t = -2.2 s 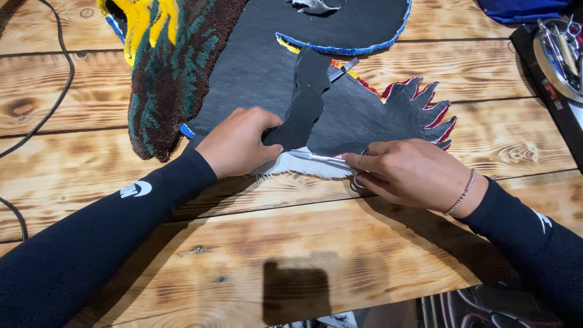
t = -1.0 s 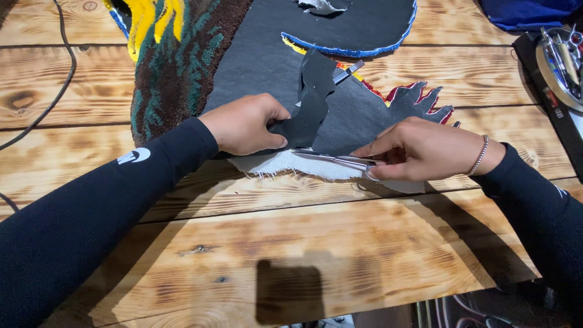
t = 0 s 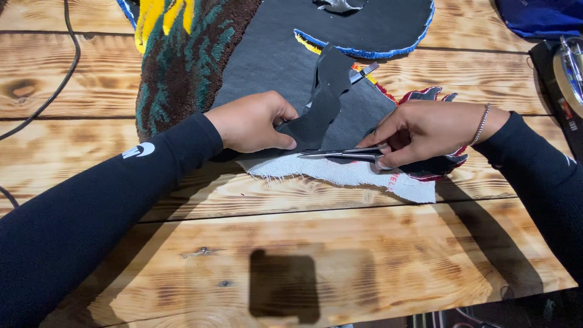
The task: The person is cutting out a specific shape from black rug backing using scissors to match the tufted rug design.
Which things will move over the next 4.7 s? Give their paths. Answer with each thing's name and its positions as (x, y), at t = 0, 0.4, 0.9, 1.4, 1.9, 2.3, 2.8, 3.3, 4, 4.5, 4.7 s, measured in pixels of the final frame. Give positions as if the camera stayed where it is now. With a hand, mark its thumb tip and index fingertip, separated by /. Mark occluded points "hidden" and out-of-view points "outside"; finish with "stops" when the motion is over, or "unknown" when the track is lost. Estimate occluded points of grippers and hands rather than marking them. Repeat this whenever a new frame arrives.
strip of black rug backing: (324, 106) (325, 109) (328, 108) (334, 111) (333, 112) (333, 112) (335, 113) (336, 114) (336, 116) (341, 120) (340, 120)
left hand: (293, 148)/(299, 137) (293, 149)/(292, 137) (286, 155)/(294, 132) (289, 150)/(296, 122) (288, 150)/(295, 130) (289, 149)/(298, 131) (290, 149)/(297, 129) (290, 146)/(298, 131) (291, 148)/(299, 132) (281, 149)/(294, 128) (282, 149)/(292, 133)
right hand: (376, 167)/(356, 153) (375, 164)/(349, 147) (376, 167)/(351, 147) (373, 168)/(350, 152) (374, 172)/(350, 152) (373, 175)/(349, 154) (368, 176)/(346, 155) (367, 179)/(346, 156) (368, 174)/(346, 156) (368, 179)/(344, 157) (371, 178)/(348, 157)

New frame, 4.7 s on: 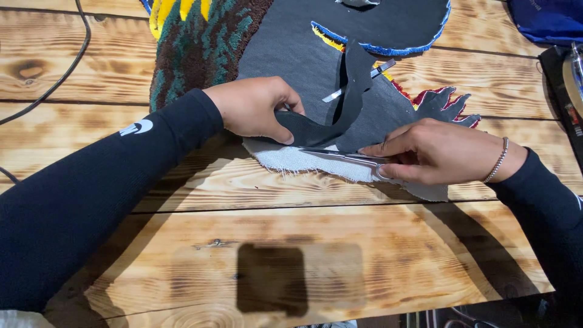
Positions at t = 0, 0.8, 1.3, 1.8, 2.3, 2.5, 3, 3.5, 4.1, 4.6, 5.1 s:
silver metal scissors: (352, 158) (348, 157) (349, 158) (346, 156) (339, 158) (338, 158) (340, 160) (338, 164) stops
strip of black rug backing: (350, 114) (348, 113) (349, 113) (350, 114) (350, 114) (350, 116) (344, 122) (344, 126) stops
left hand: (289, 142)/(299, 126) (296, 139)/(296, 132) (296, 138)/(295, 134) (298, 138)/(299, 133) (298, 138)/(299, 132) (298, 137)/(299, 133) (297, 141)/(299, 136) (288, 146)/(294, 140) (290, 148)/(297, 140) (291, 147)/(300, 139) (291, 146)/(301, 137)
right hand: (381, 176)/(356, 153) (374, 177)/(352, 156) (372, 176)/(350, 154) (370, 172)/(347, 150) (366, 178)/(344, 151) (361, 178)/(352, 153) (364, 182)/(365, 161) (359, 184)/(366, 168) (364, 185)/(363, 175) (358, 188)/(361, 177) (362, 186)/(360, 175)

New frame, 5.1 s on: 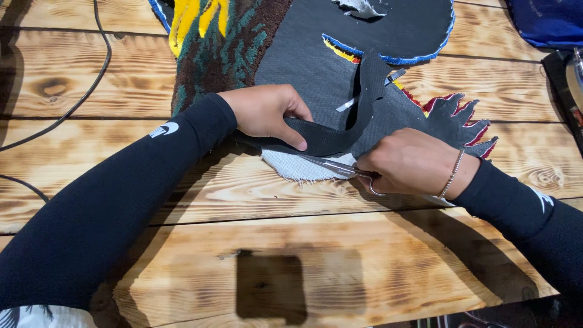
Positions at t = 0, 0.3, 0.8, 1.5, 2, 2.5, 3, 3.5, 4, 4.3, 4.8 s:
strip of black rug backing: (354, 131) (355, 133) (354, 135) (353, 142) (352, 145) stops
left hand: (302, 149)/(310, 141) (294, 147)/(302, 138) (295, 146)/(305, 135) (286, 154)/(307, 130) (291, 147)/(310, 123) (292, 146)/(310, 125) (294, 145)/(312, 124) (294, 146)/(313, 126) (280, 145)/(305, 125) (284, 145)/(302, 123) (287, 142)/(304, 124)
right hand: (372, 186)/(369, 175) (366, 186)/(365, 176) (363, 187)/(365, 176) (355, 191)/(362, 180) (353, 192)/(357, 183) (350, 189)/(357, 181) (350, 192)/(360, 183) (352, 190)/(355, 181) (350, 190)/(359, 183) (348, 190)/(360, 183) (357, 189)/(359, 179)

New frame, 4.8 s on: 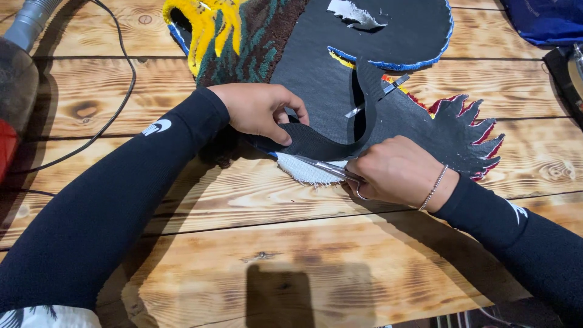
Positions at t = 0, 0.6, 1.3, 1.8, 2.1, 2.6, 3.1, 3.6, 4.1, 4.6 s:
right hand: (357, 189)/(359, 179) (359, 186)/(362, 177) (354, 187)/(359, 178) (354, 185)/(358, 178) (355, 192)/(363, 183) (351, 187)/(357, 179) (350, 189)/(358, 178) (348, 188)/(358, 180) stops

